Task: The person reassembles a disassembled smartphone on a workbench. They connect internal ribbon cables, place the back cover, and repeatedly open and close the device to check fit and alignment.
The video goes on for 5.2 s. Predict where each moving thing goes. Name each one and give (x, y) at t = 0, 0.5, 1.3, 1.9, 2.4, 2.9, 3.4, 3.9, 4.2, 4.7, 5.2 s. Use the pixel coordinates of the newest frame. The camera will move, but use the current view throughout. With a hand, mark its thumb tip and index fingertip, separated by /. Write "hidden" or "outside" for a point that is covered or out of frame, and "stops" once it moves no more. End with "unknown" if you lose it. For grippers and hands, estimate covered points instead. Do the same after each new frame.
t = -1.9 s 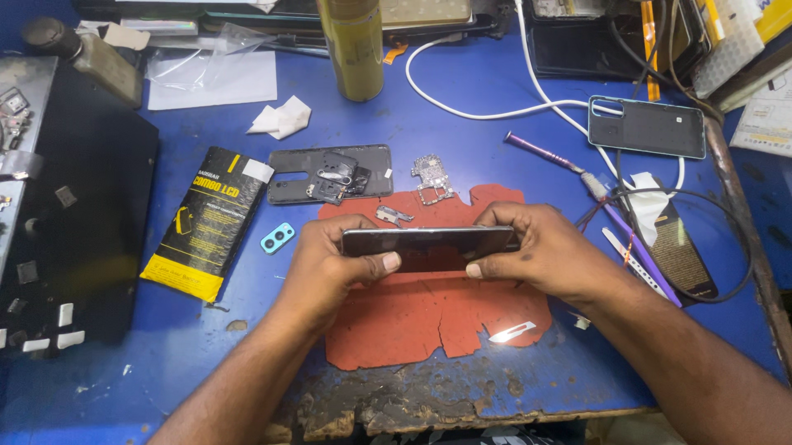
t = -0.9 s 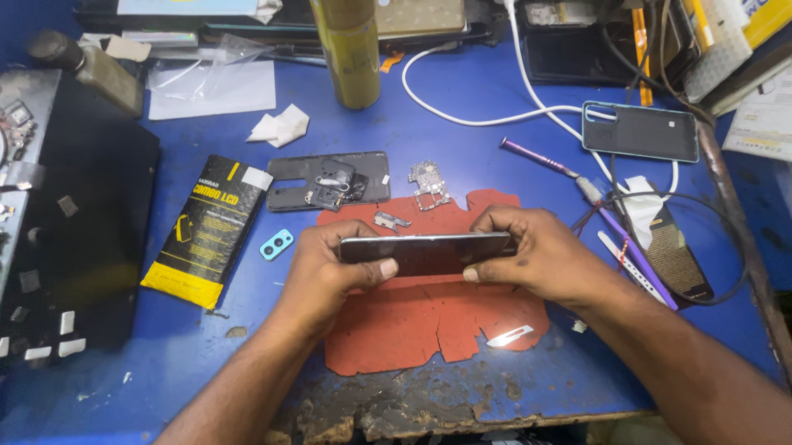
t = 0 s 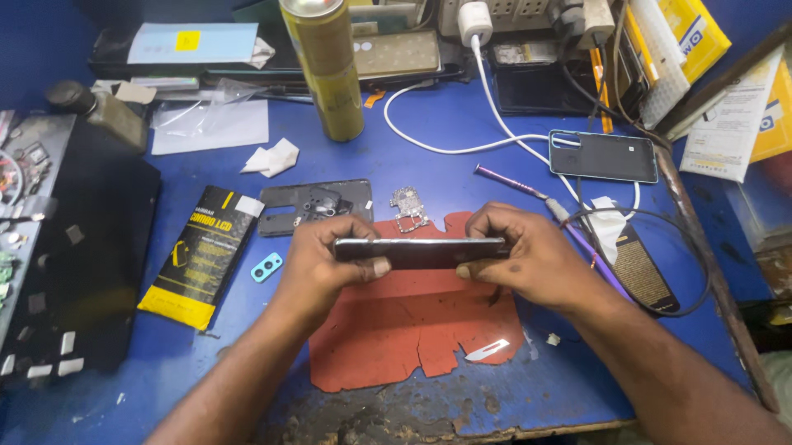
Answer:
opened smartphone with exposed battery: (421, 252) (419, 268) (423, 332) (416, 333) stops
left hand: (384, 268)/(374, 256) (383, 286)/(368, 277) (375, 347)/(365, 307) (379, 344)/(363, 301) (376, 342)/(366, 301) (377, 340)/(365, 302) (377, 343)/(364, 303) (376, 345)/(362, 302) (376, 342)/(363, 301) stops
right hand: (463, 273)/(475, 253) (462, 286)/(475, 268) (482, 297)/(492, 282) (481, 295)/(489, 285) (481, 293)/(490, 282) (484, 288)/(492, 283) (482, 289)/(491, 283) stops

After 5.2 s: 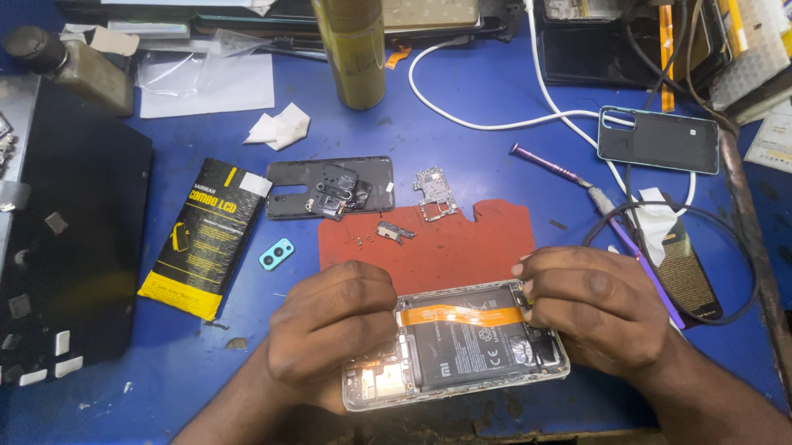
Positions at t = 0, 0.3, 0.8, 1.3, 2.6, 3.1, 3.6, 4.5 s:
opened smartphone with exposed battery: (450, 346) (450, 345) (449, 347) (450, 346) (444, 276) stops
left hand: (406, 356)/(397, 317) (406, 358)/(391, 319) (403, 357)/(391, 318) (405, 361)/(393, 319) (405, 298)/(388, 282) stops
right hand: (516, 304)/(531, 299) (518, 302)/(535, 300) (522, 307)/(534, 300) (519, 306)/(532, 301) (492, 296)/(509, 282) stops

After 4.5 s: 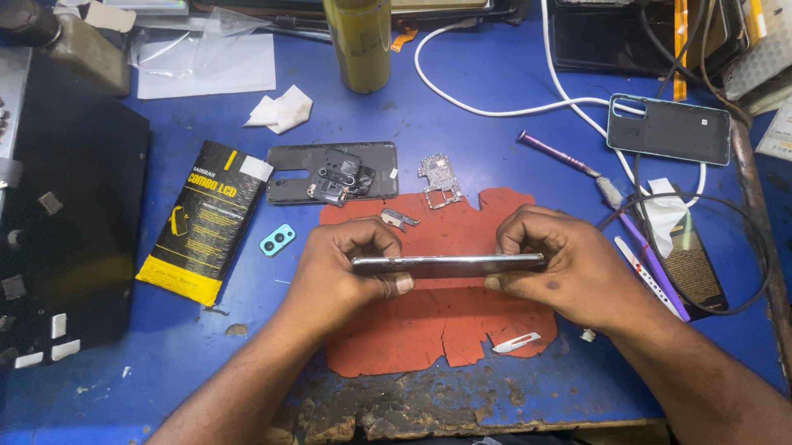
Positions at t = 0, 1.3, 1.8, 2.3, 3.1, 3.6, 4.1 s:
opened smartphone with exposed battery: (448, 265) (448, 298) (450, 319) (452, 324) (456, 335) stops
left hand: (408, 285)/(389, 269) (399, 308)/(388, 281) (402, 336)/(388, 298) (405, 350)/(392, 301) (407, 344)/(399, 306) stops
right hand: (494, 286)/(511, 272) (497, 290)/(524, 269) (503, 306)/(530, 279) (512, 288)/(532, 279) (519, 294)/(537, 286) stops

